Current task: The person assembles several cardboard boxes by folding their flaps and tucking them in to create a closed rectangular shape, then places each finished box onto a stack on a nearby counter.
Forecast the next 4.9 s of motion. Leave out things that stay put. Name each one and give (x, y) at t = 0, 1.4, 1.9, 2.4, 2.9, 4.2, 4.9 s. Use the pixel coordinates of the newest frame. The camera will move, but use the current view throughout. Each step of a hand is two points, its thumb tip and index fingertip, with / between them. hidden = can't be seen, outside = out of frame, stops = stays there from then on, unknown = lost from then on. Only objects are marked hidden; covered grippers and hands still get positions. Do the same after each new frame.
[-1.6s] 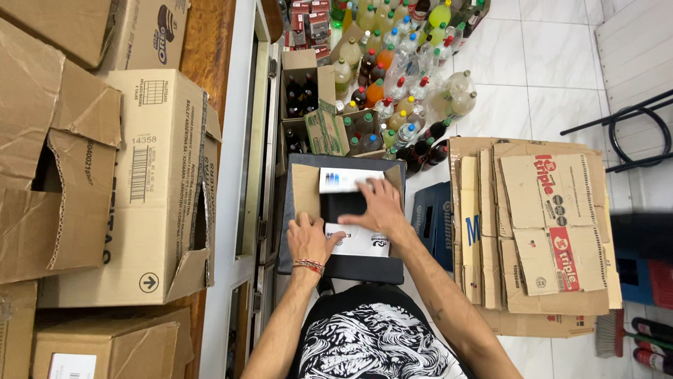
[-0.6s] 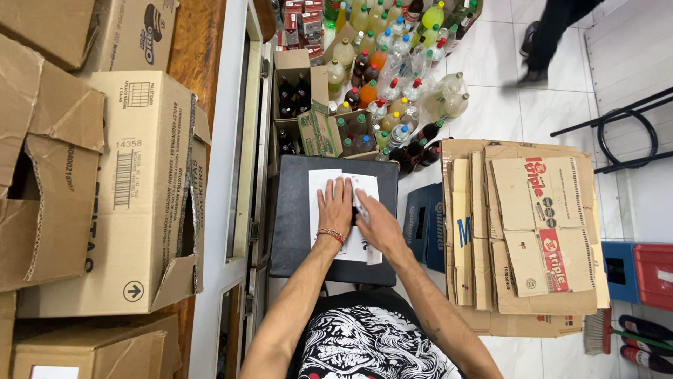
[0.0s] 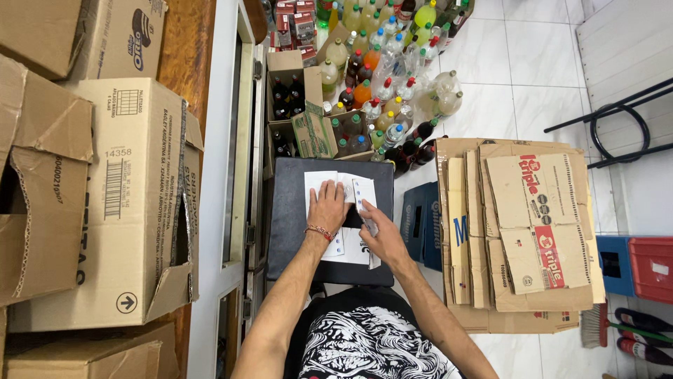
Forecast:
white cardboard box with blue lettering: (341, 216) (332, 208) (328, 210) (331, 209) (332, 186) (337, 218) (333, 222)
left hand: (348, 199)/(342, 181) (323, 227)/(323, 207) (323, 213)/(309, 198) (320, 203)/(297, 177) (300, 206)/(296, 196) (320, 255)/(304, 243) (337, 216)/(334, 193)
right hand: (362, 228)/(358, 212) (334, 229)/(332, 212) (341, 229)/(340, 229) (358, 209)/(360, 194) (378, 189)/(365, 188) (371, 196)/(355, 196) (345, 232)/(349, 205)

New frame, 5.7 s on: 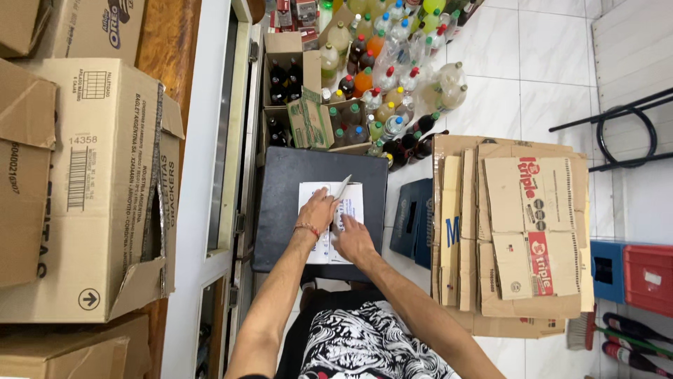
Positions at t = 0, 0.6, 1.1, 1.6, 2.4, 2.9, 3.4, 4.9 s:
white cardboard box with blue lettering: (331, 220) (328, 219) (323, 217) (331, 216) (334, 210) (310, 253) outside outside
left hand: (342, 201)/(334, 199) (321, 234)/(319, 219) (319, 217)/(318, 202) (307, 212)/(304, 212) (291, 215)/(295, 200) (230, 329)/(243, 270) outside outside
right hand: (330, 240)/(333, 223) (335, 246)/(325, 233) (323, 256)/(329, 248) (348, 202)/(355, 202) (382, 207)/(365, 199) (350, 220)/(322, 200) (256, 317)/(206, 281) outside

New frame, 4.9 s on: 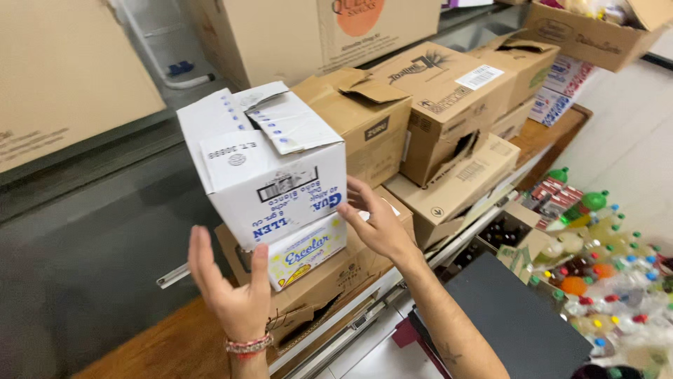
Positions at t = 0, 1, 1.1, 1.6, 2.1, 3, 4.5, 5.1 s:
brown cardboard box with red triple logo: outside outside outside outside outside (631, 269) (591, 291) (590, 280)
left hand: (267, 248)/(212, 227) outside outside outside outside (547, 296)/(528, 273) (479, 295)/(473, 285) (498, 301)/(501, 276)
right hand: (341, 203)/(341, 175) outside outside outside outside outside (548, 361)/(552, 356) (493, 331)/(516, 311)

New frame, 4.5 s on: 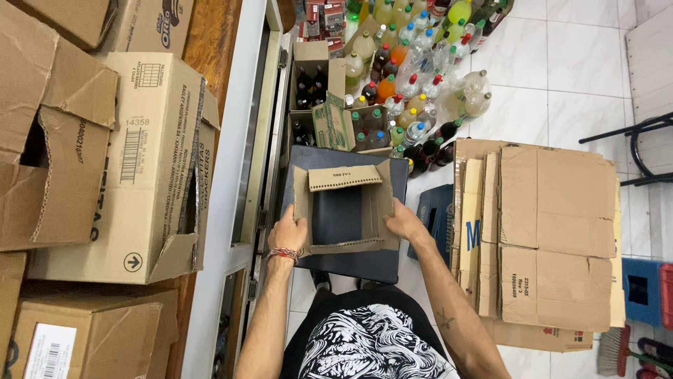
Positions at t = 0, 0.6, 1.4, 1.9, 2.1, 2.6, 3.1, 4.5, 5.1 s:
left hand: (302, 218)/(296, 204) (312, 223)/(304, 189) (351, 204)/(351, 192) (351, 180)/(345, 195) (360, 204)/(355, 199) (343, 224)/(345, 212) (335, 224)/(355, 199) (329, 263)/(329, 226) (334, 234)/(313, 203)
right hand: (382, 215)/(385, 201) (336, 227)/(341, 192) (359, 230)/(364, 201) (359, 242)/(349, 225) (345, 237)/(351, 219) (352, 244)/(349, 235) (357, 243)/(344, 231) (372, 205)/(394, 181) (375, 209)/(360, 186)

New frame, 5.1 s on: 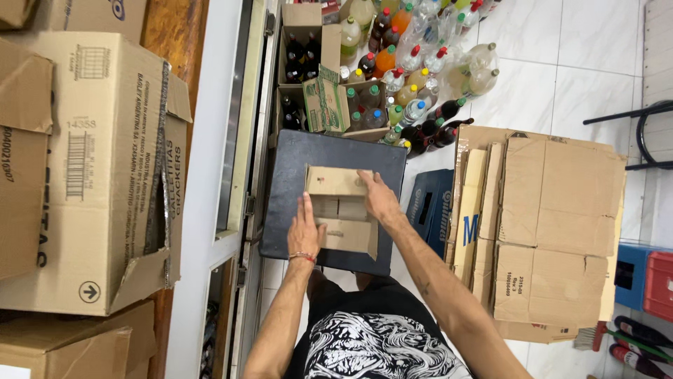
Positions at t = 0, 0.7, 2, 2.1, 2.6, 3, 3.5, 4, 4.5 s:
brown cardboard box with red triple logo: (343, 211) (332, 210) (337, 217) (336, 217) (334, 215) (334, 218) (342, 191) (346, 175) (253, 97)
left hand: (328, 226)/(305, 193) (341, 199)/(338, 183) (325, 226)/(334, 219) (325, 227)/(333, 218) (328, 209)/(327, 203) (314, 213)/(304, 195) (306, 212)/(306, 201) (313, 197)/(296, 185) (253, 242)/(255, 224)
right hand: (372, 199)/(357, 174) (359, 226)/(360, 194) (343, 241)/(334, 223) (338, 240)/(334, 224) (344, 254)/(345, 246) (359, 229)/(356, 213) (381, 211)/(376, 185) (393, 162)/(374, 164) (332, 103)/(294, 87)

